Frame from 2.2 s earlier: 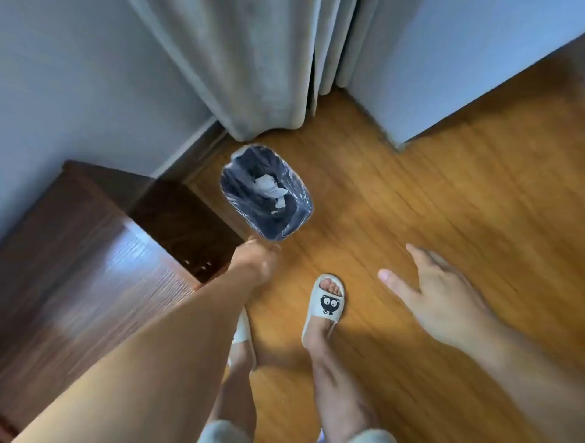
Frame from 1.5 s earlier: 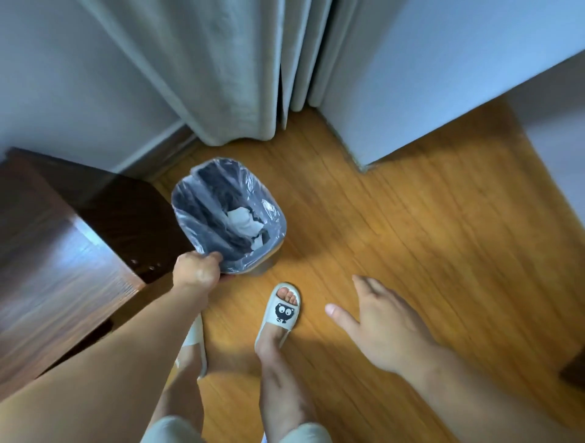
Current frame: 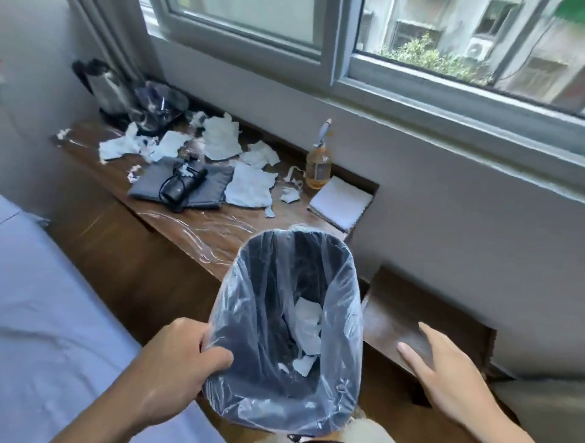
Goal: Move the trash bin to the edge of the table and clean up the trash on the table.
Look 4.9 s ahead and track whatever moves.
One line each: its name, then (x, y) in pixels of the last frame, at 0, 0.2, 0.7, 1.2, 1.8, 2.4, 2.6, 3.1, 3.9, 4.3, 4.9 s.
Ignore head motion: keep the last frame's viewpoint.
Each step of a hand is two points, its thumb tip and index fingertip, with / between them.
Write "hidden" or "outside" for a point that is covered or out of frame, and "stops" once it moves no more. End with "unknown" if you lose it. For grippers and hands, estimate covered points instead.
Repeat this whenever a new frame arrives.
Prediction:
trash bin with plastic liner: (285, 331) (183, 311) (104, 247) (71, 210) (77, 196) (82, 195) (84, 195) (75, 192) (72, 190) (71, 191) (70, 137)
small twisted tissue scrap: (186, 170) (186, 170) (186, 170) (186, 170) (178, 166) (171, 161) (122, 163) (88, 193) stops
tiny white tissue scrap: hidden hidden hidden (163, 184) (163, 184) (163, 184) (163, 184) (163, 184) (130, 174) (109, 168) hidden
left hand: (230, 347)/(208, 372) (144, 346)/(112, 373) (76, 301)/(40, 304) (43, 243)/(21, 246) (51, 220)/(43, 228) (59, 218)/(50, 227) (58, 221)/(49, 231) (54, 225)/(37, 227) (53, 221)/(40, 223) (52, 220)/(40, 223) (41, 154)/(29, 163)
right hand: (400, 346)/(416, 323) (328, 310)/(348, 288) (238, 242)/(256, 227) (190, 226)/(210, 215) (172, 163)/(182, 165) (167, 163)/(168, 167) (113, 170)/(112, 172) (109, 192)/(110, 194) (165, 177)/(165, 183) (108, 166)/(108, 161) (210, 182)/(217, 176)

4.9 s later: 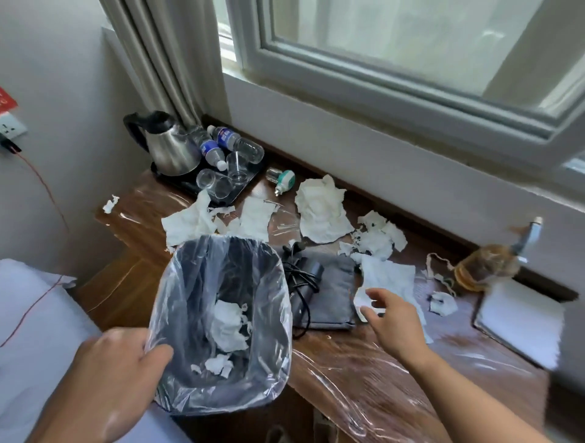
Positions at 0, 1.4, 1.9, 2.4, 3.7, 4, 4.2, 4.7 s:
trash bin with plastic liner: (222, 324) (281, 260) (260, 277) (247, 289) hidden (198, 342) (216, 341) (216, 360)
ragged crumpled tissue: (378, 236) (378, 236) (378, 236) (378, 236) (378, 243) (390, 252) (363, 244) (209, 364)
left hand: (163, 338)/(151, 371) (226, 265)/(219, 294) (208, 305)/(202, 319) (194, 309)/(187, 336) unknown
right hand: (362, 308)/(366, 294) (405, 295)/(402, 284) (419, 346)/(420, 348) (440, 296)/(437, 293) (382, 250)/(380, 246) (394, 249)/(393, 246) (370, 247)/(369, 236) (214, 370)/(208, 348)

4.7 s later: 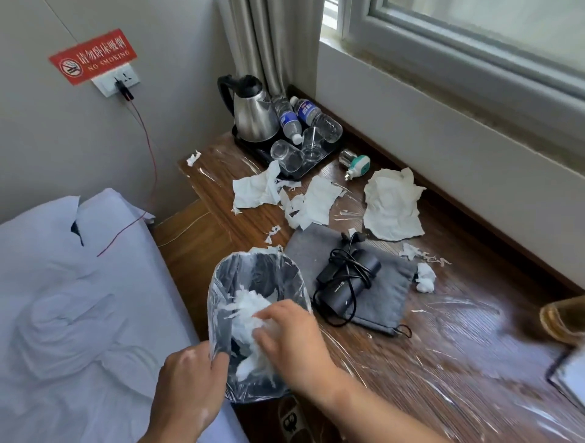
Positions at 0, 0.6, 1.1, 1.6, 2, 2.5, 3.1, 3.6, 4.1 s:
trash bin with plastic liner: (259, 324) (255, 323) (252, 314) (249, 314) (249, 313) (248, 310) (225, 299) (212, 282) (215, 279)
small tissue wad: (425, 277) (425, 277) (442, 259) hidden hidden hidden hidden hidden hidden
large wrinkled white tissue: (393, 204) (393, 204) (393, 204) (393, 204) (390, 206) (402, 193) (222, 266) (201, 262) (201, 262)
left hand: (219, 343)/(211, 373) (216, 356)/(210, 382) (215, 351)/(209, 371) (215, 355)/(208, 373) (213, 352)/(208, 369) (211, 347)/(205, 368) (195, 320)/(184, 338) (179, 305)/(164, 318) (183, 307)/(169, 312)
right hand: (255, 333)/(253, 311) (430, 299)/(434, 283) (445, 261)/(446, 259) (427, 246)/(425, 245) (391, 224)/(402, 230) (412, 214)/(412, 212) (240, 284)/(242, 284) (265, 259)/(262, 245) (273, 242)/(270, 240)

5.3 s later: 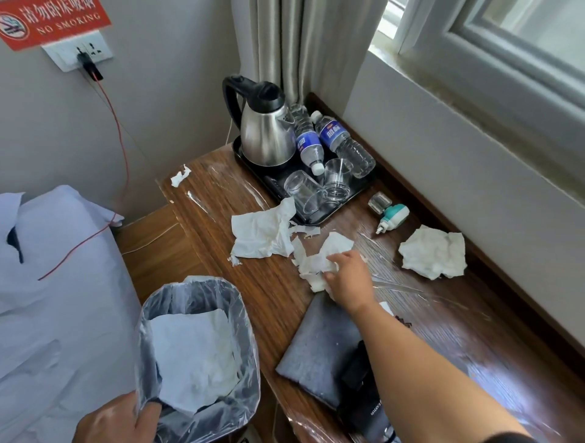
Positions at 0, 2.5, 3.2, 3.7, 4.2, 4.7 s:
torn white tissue: (324, 260) hidden (197, 344) (197, 344) (197, 344) hidden
flat tissue strip: hidden hidden (298, 289) (298, 289) (298, 290) (208, 325)
small ragged tissue shred: hidden (327, 267) (327, 267) (320, 264) (291, 298) hidden

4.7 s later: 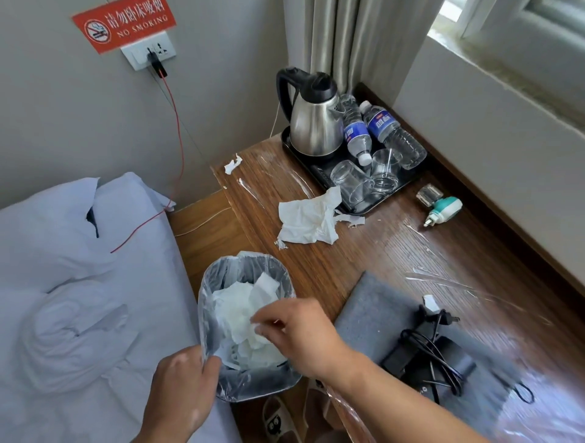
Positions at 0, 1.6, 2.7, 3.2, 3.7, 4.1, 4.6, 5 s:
trash bin with plastic liner: (249, 327) (239, 299) (217, 274) (214, 273) (211, 273) (209, 272) (192, 253) (171, 227)
small square tissue scrap: (431, 302) (292, 264) hidden hidden hidden hidden hidden hidden
creased white tissue sheet: (309, 218) (309, 218) (257, 214) (247, 286) stops
narrow torn tissue scrap: (351, 219) (351, 219) (351, 219) (334, 220) (289, 239) (284, 249) (217, 238) hidden
tiny crumpled tissue bit: (281, 245) (281, 245) (281, 245) (281, 245) (281, 245) (278, 245) (196, 226) hidden
left hand: (209, 358)/(197, 379) (205, 351)/(198, 360) (184, 298)/(165, 309) unknown
right hand: (257, 326)/(253, 320) (294, 265)/(298, 264) (261, 238)/(259, 233) (338, 224)/(326, 217) (289, 232)/(285, 226) (283, 243)/(279, 249) (187, 230)/(188, 233) (215, 187)/(215, 183)

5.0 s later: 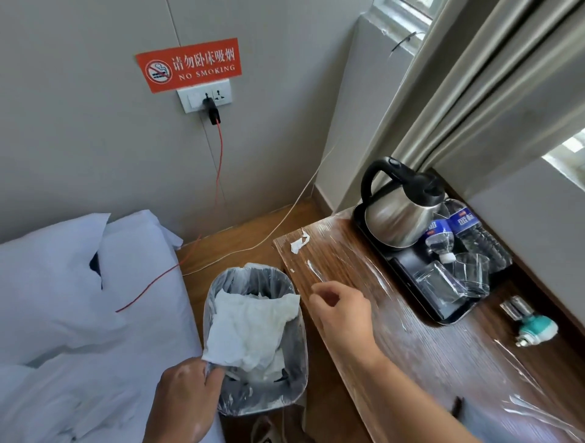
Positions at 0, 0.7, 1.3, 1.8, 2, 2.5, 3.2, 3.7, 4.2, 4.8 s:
trash bin with plastic liner: (255, 340) (253, 312) (252, 354) (282, 426) outside outside outside hidden hidden hidden
left hand: (218, 357)/(213, 377) (212, 345)/(207, 359) (211, 383)/(200, 415) outside outside outside outside unknown
right hand: (314, 295)/(311, 288) (304, 247)/(299, 250) (271, 354)/(265, 328) outside outside outside outside unknown

